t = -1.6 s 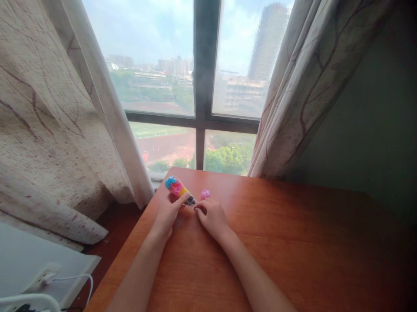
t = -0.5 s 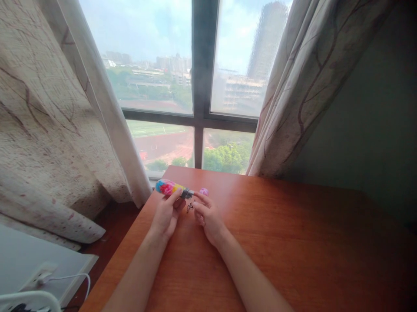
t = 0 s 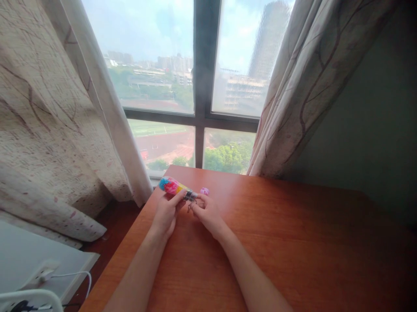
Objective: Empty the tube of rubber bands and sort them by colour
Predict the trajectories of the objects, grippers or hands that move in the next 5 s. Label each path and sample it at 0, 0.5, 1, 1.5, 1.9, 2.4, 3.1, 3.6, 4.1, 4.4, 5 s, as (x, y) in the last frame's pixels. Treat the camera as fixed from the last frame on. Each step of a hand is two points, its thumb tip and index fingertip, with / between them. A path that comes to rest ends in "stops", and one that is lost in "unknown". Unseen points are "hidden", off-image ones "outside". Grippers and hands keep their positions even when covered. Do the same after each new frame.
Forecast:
black rubber bands: (190, 196) (190, 198) (192, 207) (192, 204) (191, 202) (191, 203) (190, 205) (189, 206) (192, 204) (192, 202) (189, 206)
yellow rubber bands: (182, 190) (183, 189) (188, 195) (184, 187) (180, 187) (183, 188) (181, 187) (176, 187) (183, 188) (185, 189) (180, 187)
pink rubber bands: (175, 188) (176, 186) (185, 191) (177, 185) (173, 186) (176, 187) (175, 184) (168, 185) (177, 186) (179, 185) (173, 184)
left hand: (188, 191)/(183, 190) (188, 191)/(182, 189) (194, 199)/(186, 192) (189, 190)/(186, 189) (186, 189)/(183, 189) (189, 192)/(186, 190) (187, 191)/(180, 186) (181, 186)/(177, 188) (190, 190)/(186, 191) (191, 191)/(186, 189) (188, 189)/(180, 185)
right hand: (190, 204)/(187, 199) (192, 206)/(191, 207) (198, 206)/(194, 206) (198, 198)/(197, 200) (191, 210)/(191, 192) (191, 203)/(189, 197) (195, 206)/(192, 203) (192, 213)/(188, 197) (185, 213)/(184, 199) (192, 202)/(187, 199) (191, 206)/(190, 206)

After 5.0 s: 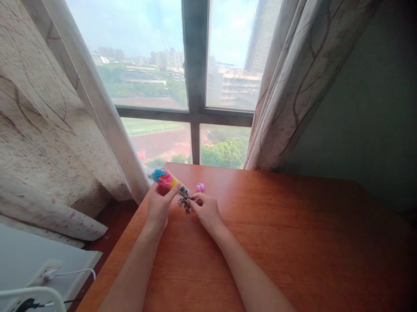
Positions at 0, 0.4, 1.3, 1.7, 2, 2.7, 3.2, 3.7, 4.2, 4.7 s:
clear plastic tube: (170, 182) (168, 181) (169, 182) (173, 182) (175, 180) (169, 179) (181, 186) (178, 183) (175, 183) (169, 181)
black rubber bands: (185, 201) (185, 205) (181, 207) (181, 207) (183, 206) (185, 209) (184, 214) stops
yellow rubber bands: (175, 183) (172, 186) (174, 183) (177, 184) (180, 184) (174, 183) (184, 187) (183, 187) (183, 187) (177, 187)
pink rubber bands: (168, 180) (169, 182) (167, 179) (172, 180) (175, 180) (168, 177) (180, 181) (177, 182) (172, 180) (167, 180)
left hand: (182, 184)/(175, 181) (182, 187)/(174, 181) (178, 184)/(174, 183) (183, 185)/(179, 183) (187, 188)/(182, 184) (179, 185)/(176, 181) (184, 184)/(187, 188) (188, 188)/(185, 187) (184, 186)/(179, 185) (178, 184)/(175, 181)
right hand: (187, 201)/(186, 201) (193, 203)/(190, 200) (187, 205)/(181, 201) (187, 201)/(189, 194) (187, 202)/(185, 200) (182, 218)/(183, 221) (188, 214)/(184, 197) (184, 208)/(183, 194) (188, 200)/(189, 200) (188, 211)/(184, 207)

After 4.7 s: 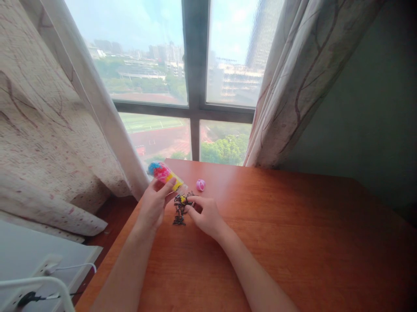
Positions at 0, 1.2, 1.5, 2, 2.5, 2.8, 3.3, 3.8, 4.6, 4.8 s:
clear plastic tube: (167, 178) (170, 178) (170, 178) (168, 177) (168, 178) (181, 181) (174, 179) (167, 177) (178, 182) (177, 181)
yellow rubber bands: (175, 184) (178, 186) (179, 185) (176, 183) (176, 184) (185, 186) (182, 185) (178, 185) (186, 188) (187, 187)
pink rubber bands: (166, 176) (169, 177) (170, 176) (167, 175) (166, 176) (179, 178) (172, 177) (164, 176) (176, 180) (176, 179)
left hand: (177, 180)/(173, 177) (180, 182)/(176, 179) (180, 182)/(176, 179) (179, 181)/(174, 178) (177, 179)/(174, 178) (187, 186)/(185, 183) (184, 184)/(179, 181) (177, 179)/(173, 178) (187, 184)/(185, 184) (187, 183)/(186, 184)
right hand: (186, 207)/(183, 203) (206, 219)/(202, 214) (200, 211)/(196, 212) (180, 217)/(173, 212) (188, 211)/(182, 189) (183, 212)/(182, 189) (185, 203)/(181, 191) (186, 208)/(183, 188) (182, 202)/(181, 192) (188, 196)/(184, 194)

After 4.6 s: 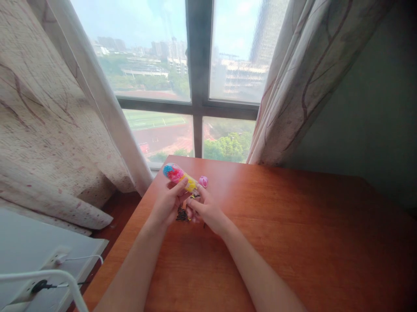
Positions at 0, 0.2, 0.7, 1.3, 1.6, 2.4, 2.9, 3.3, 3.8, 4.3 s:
clear plastic tube: (181, 179) (181, 177) (182, 178) (183, 177) (184, 178) (182, 177) (162, 171) (166, 172) (187, 180) (179, 176)
yellow rubber bands: (190, 184) (191, 184) (193, 184) (195, 186) (196, 186) (195, 188) (189, 201) (187, 208) stops
pink rubber bands: (179, 176) (179, 175) (180, 175) (182, 176) (182, 176) (181, 175) (162, 171) (166, 170) (186, 177) (178, 175)
left hand: (190, 180)/(188, 181) (190, 180)/(189, 180) (192, 181)/(190, 180) (195, 180)/(191, 179) (196, 181)/(191, 180) (194, 182)/(187, 178) (176, 174)/(170, 170) (179, 175)/(175, 172) (195, 181)/(194, 183) (187, 179)/(184, 178)
right hand: (186, 198)/(185, 189) (192, 192)/(187, 190) (192, 192)/(189, 190) (192, 192)/(191, 188) (192, 192)/(193, 187) (192, 195)/(196, 200) (193, 200)/(185, 194) (190, 204)/(183, 192) (192, 208)/(187, 189) (191, 197)/(182, 189)

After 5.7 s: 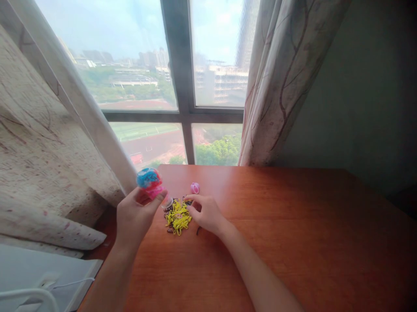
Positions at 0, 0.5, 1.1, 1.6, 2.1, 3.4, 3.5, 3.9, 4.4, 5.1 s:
clear plastic tube: (154, 188) (157, 189) (149, 188) (158, 188) (168, 188) (167, 192) (168, 191) (165, 193) (164, 192) (158, 193)
pink rubber bands: (156, 192) (168, 198) (164, 194) (171, 193) (181, 194) (178, 196) (179, 197) (177, 199) (179, 197) (175, 202)
left hand: (169, 192)/(162, 187) (169, 194)/(163, 190) (163, 193)/(157, 188) (171, 195)/(165, 188) (182, 197)/(176, 190) (175, 192)/(173, 190) (175, 192)/(174, 191) (173, 194)/(170, 192) (173, 194)/(170, 192) (173, 199)/(164, 194)
right hand: (189, 208)/(183, 202) (194, 205)/(187, 201) (195, 206)/(188, 202) (195, 206)/(188, 203) (196, 203)/(190, 201) (181, 207)/(176, 199) (182, 207)/(178, 198) (182, 207)/(176, 211) (183, 202)/(179, 205) (193, 199)/(191, 206)

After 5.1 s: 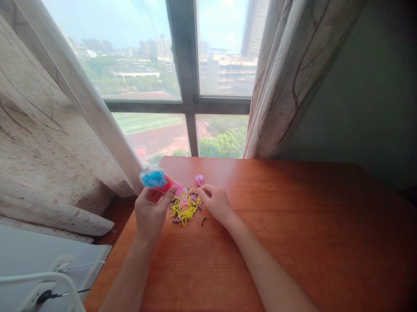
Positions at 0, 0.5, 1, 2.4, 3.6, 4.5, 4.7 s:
clear plastic tube: (163, 183) (166, 183) (159, 182) (174, 184) (147, 182) (158, 183) (157, 184)
pink rubber bands: (180, 192) (185, 204) stops
left hand: (179, 189)/(169, 184) (180, 191)/(172, 184) (169, 183)/(164, 181) (186, 191)/(182, 188) (158, 184)/(155, 184) (169, 187)/(166, 186) (166, 187)/(162, 184)
right hand: (198, 190)/(196, 197) (197, 194)/(195, 200) (191, 198)/(186, 193) (194, 200)/(192, 206) (162, 225)/(162, 229) (189, 211)/(181, 202) (186, 216)/(175, 201)

